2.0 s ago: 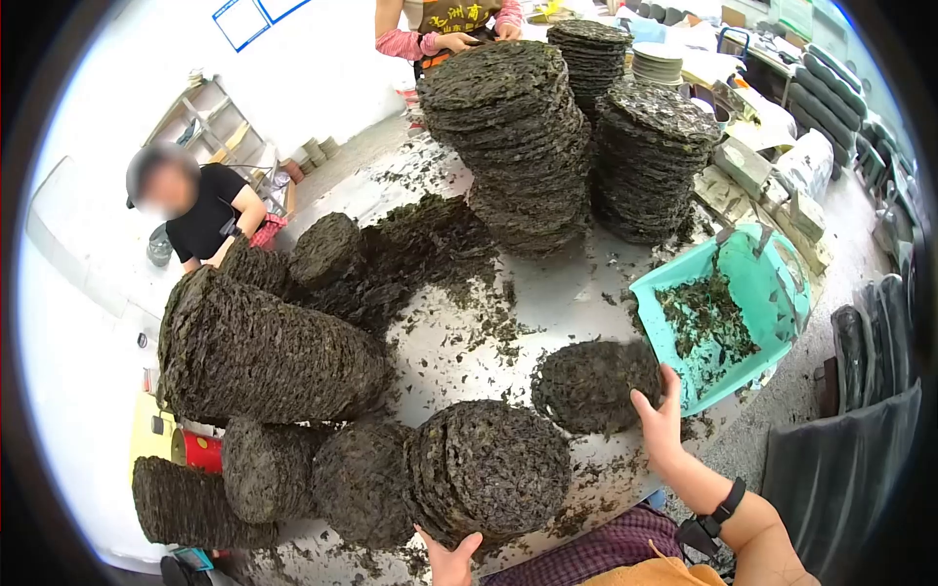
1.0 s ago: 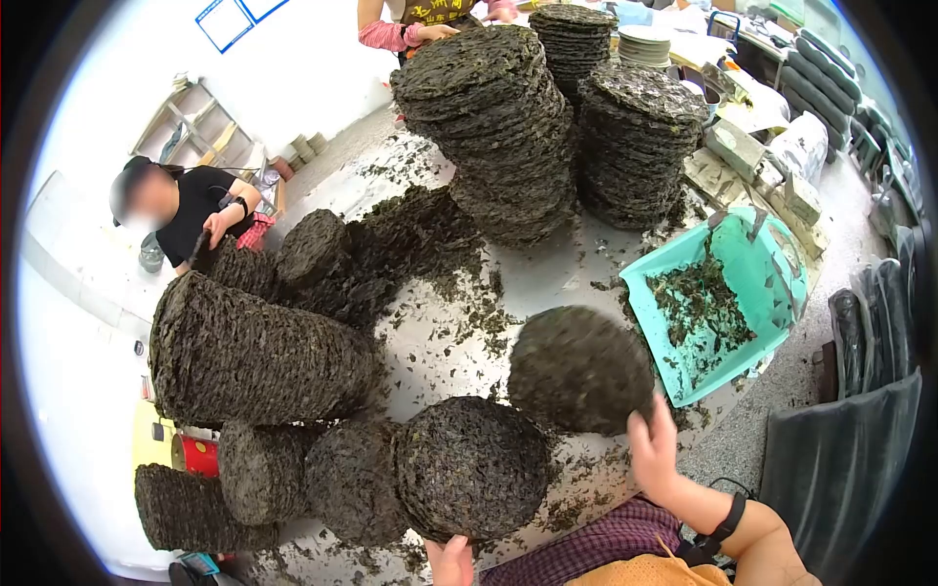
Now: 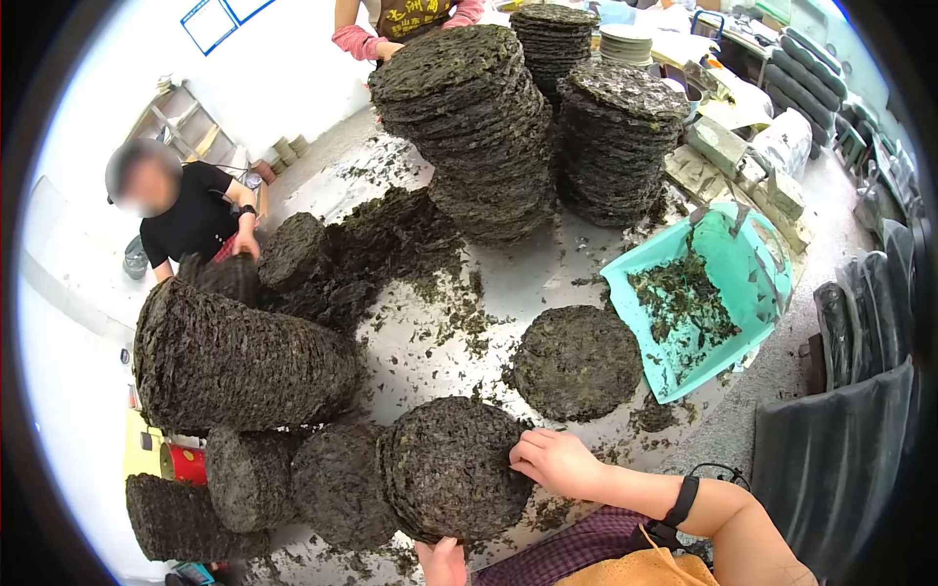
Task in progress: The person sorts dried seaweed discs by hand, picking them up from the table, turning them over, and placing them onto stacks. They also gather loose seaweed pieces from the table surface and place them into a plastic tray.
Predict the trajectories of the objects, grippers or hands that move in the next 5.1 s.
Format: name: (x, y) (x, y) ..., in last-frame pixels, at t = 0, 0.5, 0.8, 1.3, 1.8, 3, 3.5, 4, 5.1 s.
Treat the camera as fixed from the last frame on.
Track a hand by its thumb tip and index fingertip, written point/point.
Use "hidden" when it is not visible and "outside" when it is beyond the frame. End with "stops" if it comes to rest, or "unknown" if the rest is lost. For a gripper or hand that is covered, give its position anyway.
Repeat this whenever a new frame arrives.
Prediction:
stack of dried seaweed discs: (454, 467) (459, 469) (457, 470) (465, 472) (468, 472) (445, 479) (442, 481) (444, 478) (453, 468)
left hand: (457, 536)/(435, 509) (458, 534)/(436, 506) (456, 532)/(435, 505) (471, 533)/(451, 508) (483, 531)/(457, 507) (469, 539)/(458, 521) (484, 543)/(462, 524) (463, 538)/(451, 518) (463, 534)/(441, 516)
right hand: (522, 469)/(526, 463) (520, 525)/(499, 465) (541, 513)/(513, 468) (541, 500)/(542, 443) (520, 532)/(497, 471) (627, 411)/(643, 365) (511, 537)/(486, 480) (618, 418)/(628, 369) (566, 364)/(571, 357)

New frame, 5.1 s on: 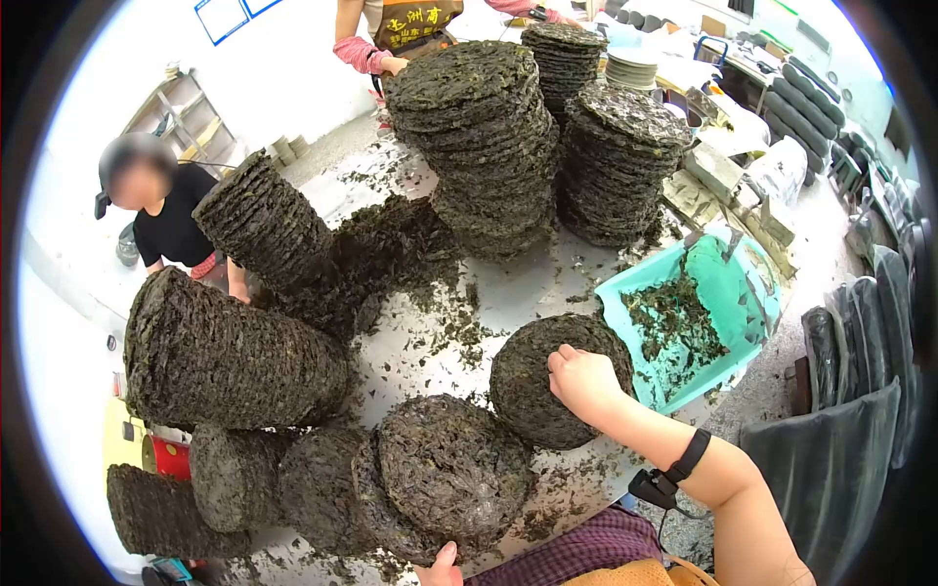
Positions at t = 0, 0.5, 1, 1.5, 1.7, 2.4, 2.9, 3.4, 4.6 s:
stack of dried seaweed discs: (443, 476) (442, 476) (429, 486) (445, 478) (444, 477) (431, 482) (424, 483) (422, 487) (434, 496)
left hand: (452, 542)/(430, 524) (433, 537)/(420, 529) (438, 547)/(433, 529) (424, 547)/(430, 531) (423, 543)/(429, 533) (460, 547)/(432, 517) (468, 538)/(441, 516) (462, 536)/(440, 517) (425, 545)/(429, 523)
right hand: (560, 377)/(565, 371) (692, 320)/(685, 311) (517, 503)/(480, 474) (578, 406)/(578, 392) (584, 377)/(587, 369) (492, 555)/(464, 496) (488, 551)/(457, 499) (487, 544)/(455, 501) (598, 443)/(593, 411)

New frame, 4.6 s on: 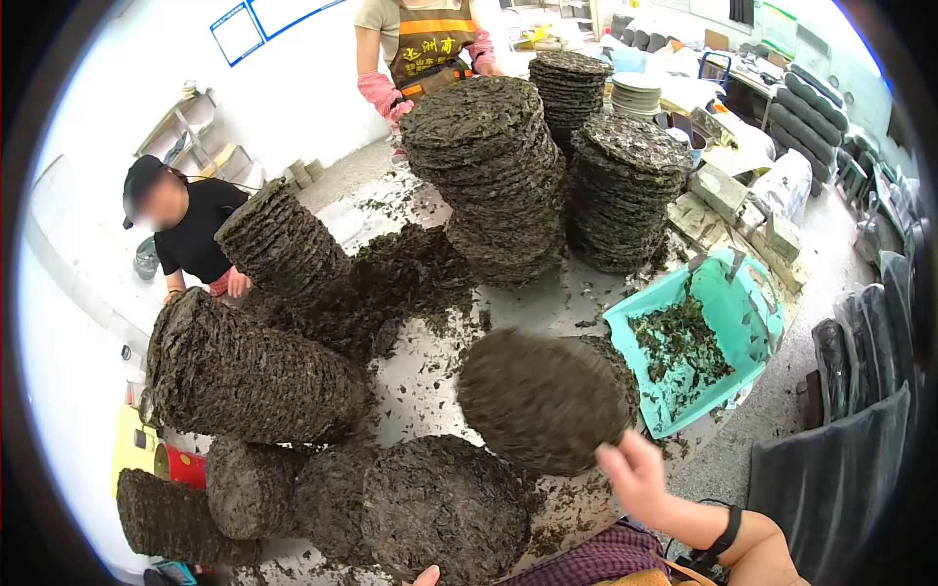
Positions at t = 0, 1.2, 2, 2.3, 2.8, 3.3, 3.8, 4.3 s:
stack of dried seaweed discs: (446, 510) (492, 508) hidden hidden hidden hidden hidden hidden
stack of dried seaweed discs: (334, 501) (334, 501) (355, 499) (411, 492) (432, 499) (496, 513) (556, 533) (558, 511)
left hand: (435, 556)/(440, 535) (491, 565)/(479, 541) (369, 537)/(337, 517) (410, 541)/(365, 530) (447, 558)/(398, 540) (467, 567)/(426, 538) (521, 575)/(475, 535) (507, 564)/(462, 526)
right hand: (601, 460)/(597, 430) (576, 491)/(576, 455) (546, 469)/(536, 431) (470, 555)/(442, 517) (452, 511)/(436, 496) (527, 448)/(529, 442) (543, 495)/(549, 485) (627, 465)/(630, 463)

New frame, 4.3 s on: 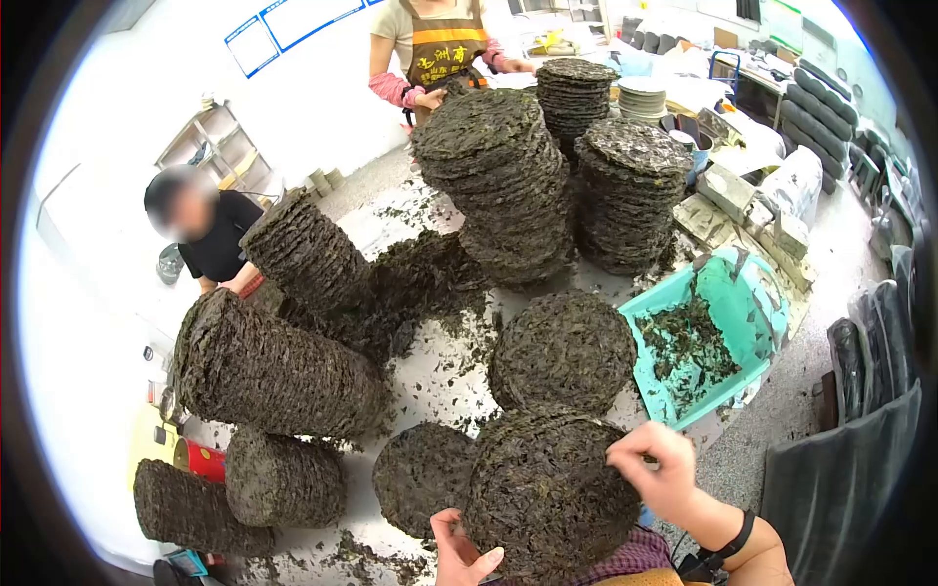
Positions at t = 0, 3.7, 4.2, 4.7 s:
stack of dried seaweed discs: (554, 497) hidden (432, 475) (439, 477)
right hand: (621, 454)/(622, 451) (503, 546)/(484, 487) (502, 536)/(471, 507) (495, 536)/(474, 504)

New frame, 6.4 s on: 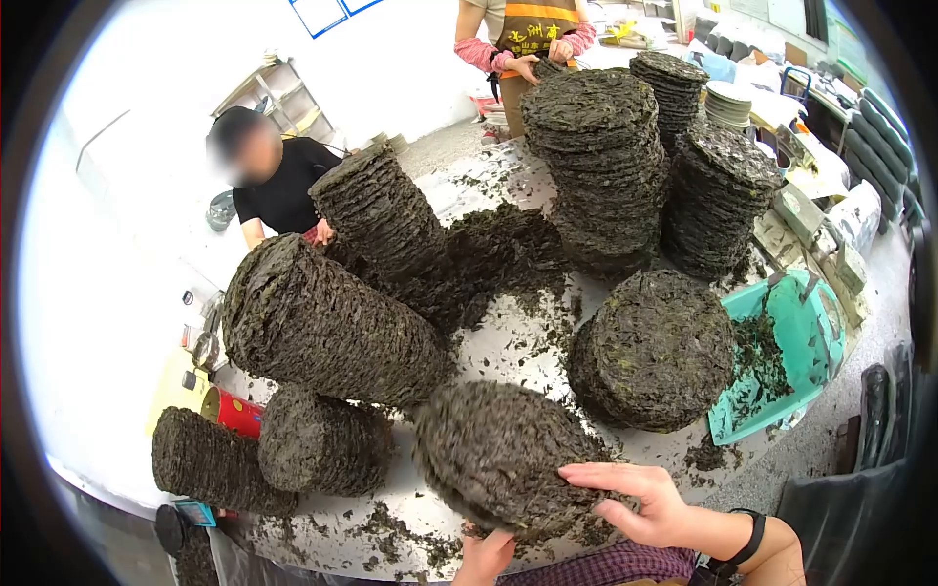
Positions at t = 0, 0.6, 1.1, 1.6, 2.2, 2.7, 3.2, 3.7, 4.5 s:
stack of dried seaweed discs: (651, 350) (651, 350) (651, 350) (670, 336) (535, 322) (514, 270) stops
stack of dried seaweed discs: hidden hidden hidden (497, 460) (497, 460) (512, 448) (526, 468) (506, 495) (510, 487)
left hand: (518, 525)/(516, 502) (491, 499)/(500, 478) (503, 517)/(495, 488) (682, 431)/(687, 366) (466, 510)/(421, 501) (493, 495)/(476, 486) (532, 532)/(517, 502) (521, 560)/(500, 527) (535, 557)/(514, 523)
right hand: (605, 506)/(584, 471) (623, 521)/(633, 477) (737, 383)/(750, 351) (765, 388)/(776, 354) (574, 401)/(558, 355) (540, 519)/(530, 459) (576, 528)/(562, 494) (581, 534)/(578, 485) (566, 548)/(553, 509)

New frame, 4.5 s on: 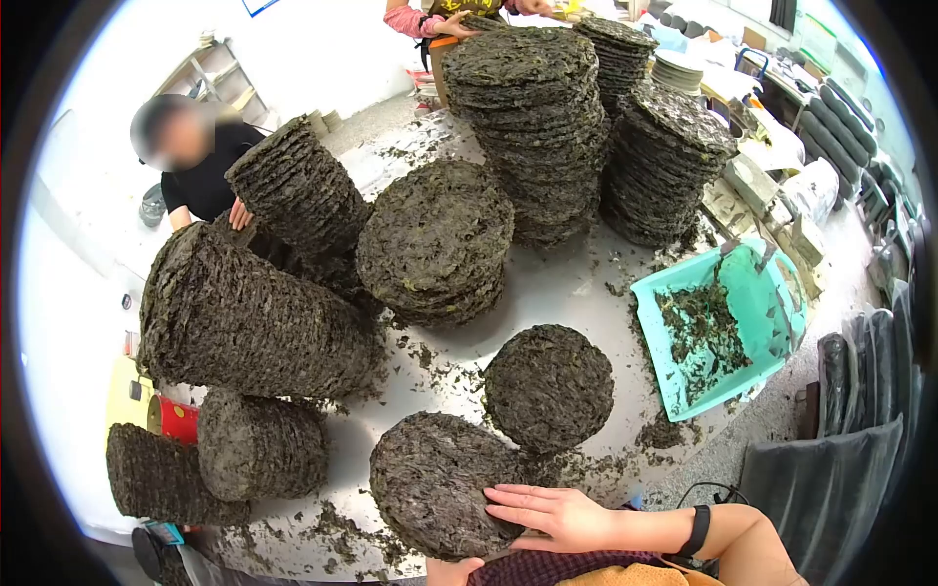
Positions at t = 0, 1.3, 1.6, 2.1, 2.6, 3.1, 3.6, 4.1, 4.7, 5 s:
stack of dried seaweed discs: (447, 485) (452, 488) (459, 485) (445, 485) (457, 488) (458, 486) (426, 475) (500, 445) hidden hidden
stack of dried seaweed discs: (548, 387) (548, 387) (548, 387) (548, 387) (548, 387) (548, 387) (548, 387) (548, 387) (581, 389) (717, 214)
left hand: (487, 555)/(462, 518) (495, 560)/(470, 518) (501, 558)/(472, 515) (498, 556)/(471, 517) (490, 560)/(472, 515) (476, 548)/(459, 508) (422, 537)/(403, 501) (430, 546)/(431, 490) (536, 432)/(518, 411) (508, 487)/(513, 463)
right hand: (517, 547)/(496, 507) (565, 488)/(545, 446) (537, 533)/(525, 480) (514, 552)/(492, 510) (504, 568)/(501, 525) (506, 562)/(479, 490) (611, 429)/(611, 382) (562, 477)/(549, 439) (628, 387)/(647, 383) (785, 257)/(763, 242)

